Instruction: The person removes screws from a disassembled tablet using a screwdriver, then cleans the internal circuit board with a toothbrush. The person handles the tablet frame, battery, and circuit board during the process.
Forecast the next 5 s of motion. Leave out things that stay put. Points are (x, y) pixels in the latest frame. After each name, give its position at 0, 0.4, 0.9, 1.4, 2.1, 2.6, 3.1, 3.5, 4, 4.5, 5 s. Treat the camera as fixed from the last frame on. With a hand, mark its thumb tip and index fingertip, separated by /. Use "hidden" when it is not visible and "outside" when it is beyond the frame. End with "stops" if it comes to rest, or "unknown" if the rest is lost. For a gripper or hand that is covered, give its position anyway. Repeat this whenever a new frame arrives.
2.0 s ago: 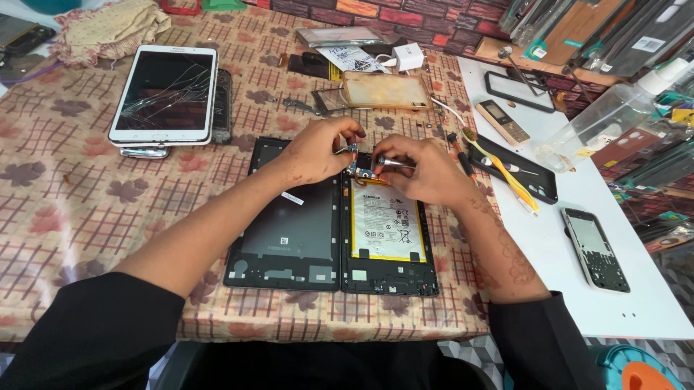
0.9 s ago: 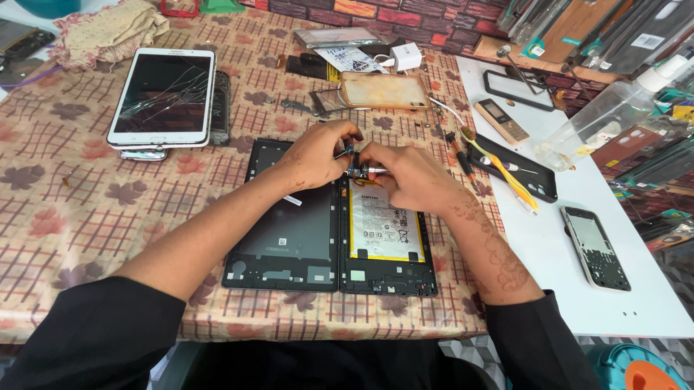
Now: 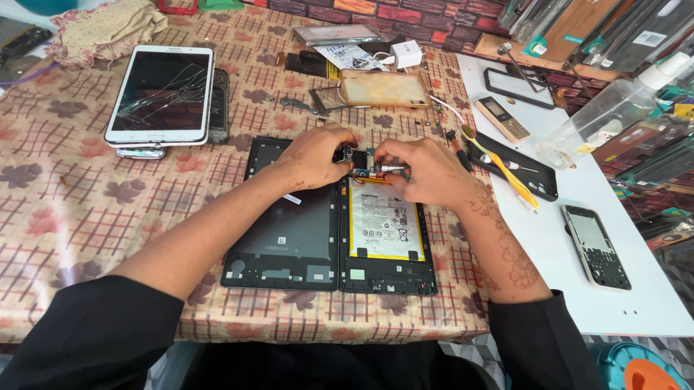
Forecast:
blue circuit board: (362, 163) (361, 162) (362, 163) (364, 163) (366, 161) (372, 162) (422, 146) (458, 188) (463, 208) stops
silver precision screwdriver: (390, 168) (389, 166) (383, 164) (393, 172) (395, 163) (410, 154) (444, 129) (474, 169) (476, 145) (413, 163) (489, 154)
left hand: (350, 168)/(353, 144) (351, 168)/(353, 145) (351, 168)/(354, 145) (351, 168)/(356, 145) (351, 169)/(354, 146) (353, 164)/(358, 145) (363, 140)/(359, 122) (342, 101)/(354, 108) (331, 94)/(364, 107) (379, 147)/(390, 118) (373, 238)/(379, 160)
right hand: (388, 183)/(377, 159) (383, 178)/(379, 159) (386, 178)/(379, 163) (383, 179)/(388, 168) (384, 180)/(393, 177) (394, 167)/(397, 156) (436, 138)/(434, 123) (464, 187)/(467, 182) (455, 153)/(474, 160) (396, 171)/(395, 157) (477, 161)/(487, 156)

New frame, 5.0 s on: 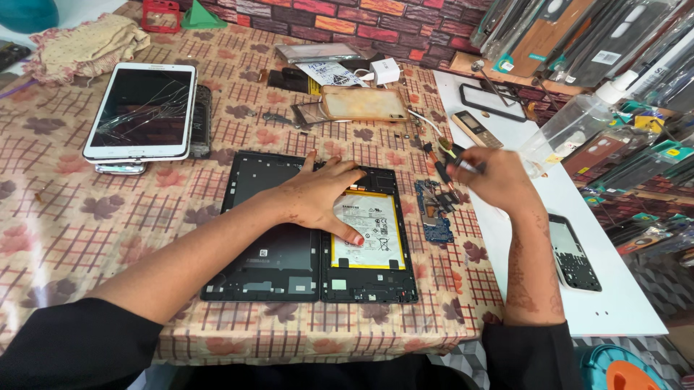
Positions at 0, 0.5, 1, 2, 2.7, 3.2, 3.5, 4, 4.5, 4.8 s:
silver precision screwdriver: (464, 165) (488, 149) (437, 167) (423, 142) (418, 169) (417, 170) (417, 170) (419, 174) (418, 182) (424, 180)
black tablet frame with battery: (367, 232) (367, 231) (365, 207) (366, 191) (361, 178) stops
left hand: (355, 250)/(359, 173) (356, 238)/(353, 174) (358, 208)/(352, 170) (354, 254)/(366, 186) (353, 235)/(360, 183) stops
right hand: (452, 171)/(462, 166) (494, 123)/(481, 136) (442, 137)/(460, 129) (414, 168)/(436, 118) (419, 190)/(428, 136) (417, 190)/(428, 137) (417, 189)/(427, 138) (419, 186)/(430, 145) (428, 178)/(439, 157) (434, 167)/(443, 150)

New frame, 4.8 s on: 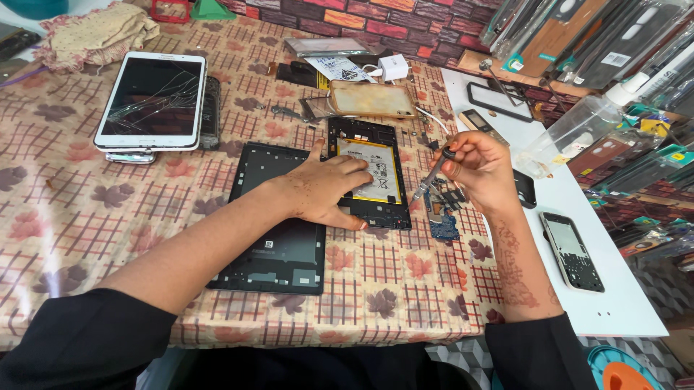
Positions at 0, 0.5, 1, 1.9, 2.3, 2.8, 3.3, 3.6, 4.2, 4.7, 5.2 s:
silver precision screwdriver: (430, 177) (426, 170) (421, 166) (422, 166) (420, 167) (419, 172) (417, 180) (414, 184) (436, 193) stops
left hand: (359, 230)/(367, 178) (359, 230)/(366, 177) (355, 233)/(362, 186) (317, 228)/(343, 171) (317, 225)/(338, 180) (314, 226)/(333, 182) (315, 227)/(335, 192) (319, 232)/(350, 188) (313, 236)/(353, 182) stops
right hand: (441, 164)/(451, 147) (437, 160)/(446, 139) (434, 154)/(434, 134) (423, 167)/(430, 133) (423, 167)/(430, 134) (423, 168)/(426, 141) (419, 176)/(418, 147) (412, 195)/(415, 155) (430, 204)/(465, 157) (431, 206)/(462, 162) (432, 205)/(453, 161)

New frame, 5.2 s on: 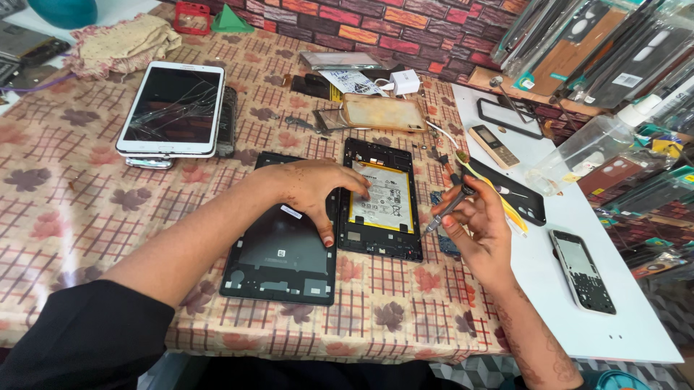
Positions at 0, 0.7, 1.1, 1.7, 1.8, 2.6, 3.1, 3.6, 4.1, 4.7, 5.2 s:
silver precision screwdriver: (446, 212) (447, 213) (444, 213) (443, 211) (444, 207) (444, 214) (443, 215) (447, 217) (448, 217) (449, 218) (437, 224)
left hand: (320, 246)/(365, 196) (320, 246)/(363, 196) (320, 247)/(363, 196) (321, 249)/(365, 197) (321, 248)/(364, 197) (321, 249)/(365, 197) (372, 258)/(388, 223) (388, 258)/(395, 247) (389, 255)/(390, 247) (395, 251)/(388, 246) (328, 181)/(340, 171)
right hand: (444, 221)/(467, 179) (443, 223)/(476, 181) (441, 223)/(469, 181) (440, 225)/(470, 178) (434, 230)/(468, 181) (435, 231)/(465, 187) (444, 224)/(471, 180) (443, 227)/(473, 185) (446, 224)/(477, 182) (445, 227)/(483, 187) (434, 233)/(461, 191)

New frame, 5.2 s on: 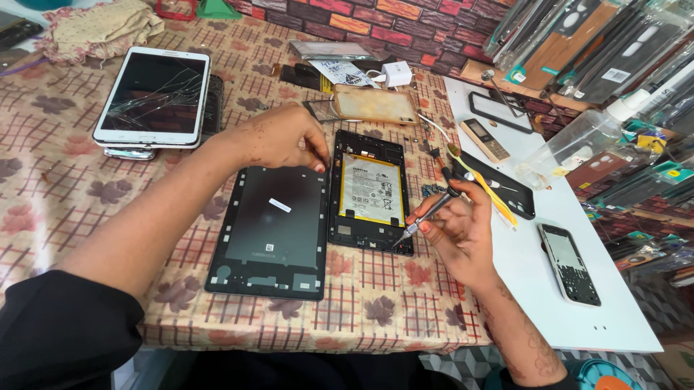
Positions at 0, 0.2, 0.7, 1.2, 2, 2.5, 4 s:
silver precision screwdriver: (427, 216) (423, 217) (408, 225) (415, 220) (417, 220) (416, 223) (422, 218)
left hand: (317, 172)/(328, 162) (311, 187)/(319, 175) (296, 213)/(298, 203) (314, 207)/(308, 190) (378, 248)/(387, 246) (363, 230)/(383, 244) (375, 233)/(388, 239)
right hand: (424, 225)/(451, 182) (422, 226)/(448, 182) (406, 237)/(424, 206) (414, 231)/(438, 197) (418, 231)/(441, 192) (417, 232)/(438, 195) (420, 227)/(451, 180)

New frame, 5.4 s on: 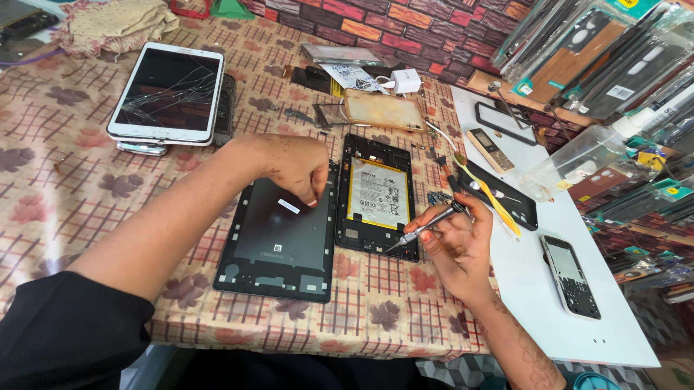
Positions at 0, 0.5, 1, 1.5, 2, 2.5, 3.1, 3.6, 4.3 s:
silver precision screwdriver: (427, 225) (424, 228) (424, 233) (419, 240) (418, 227) (412, 229) (406, 238) (410, 236) (414, 236)
left hand: (308, 206)/(314, 201) (302, 211)/(311, 205) (303, 217)/(318, 211) (303, 225)/(322, 220) (304, 226)/(317, 216) (309, 235)/(319, 216) (362, 237)/(353, 216) (367, 252)/(379, 252) (362, 248)/(371, 251)
right hand: (425, 235)/(455, 196) (424, 240)/(454, 200) (422, 242)/(450, 204) (411, 251)/(443, 215) (414, 238)/(444, 202) (406, 242)/(438, 210) (399, 252)/(430, 227) (403, 250)/(435, 228) (404, 250)/(440, 218)

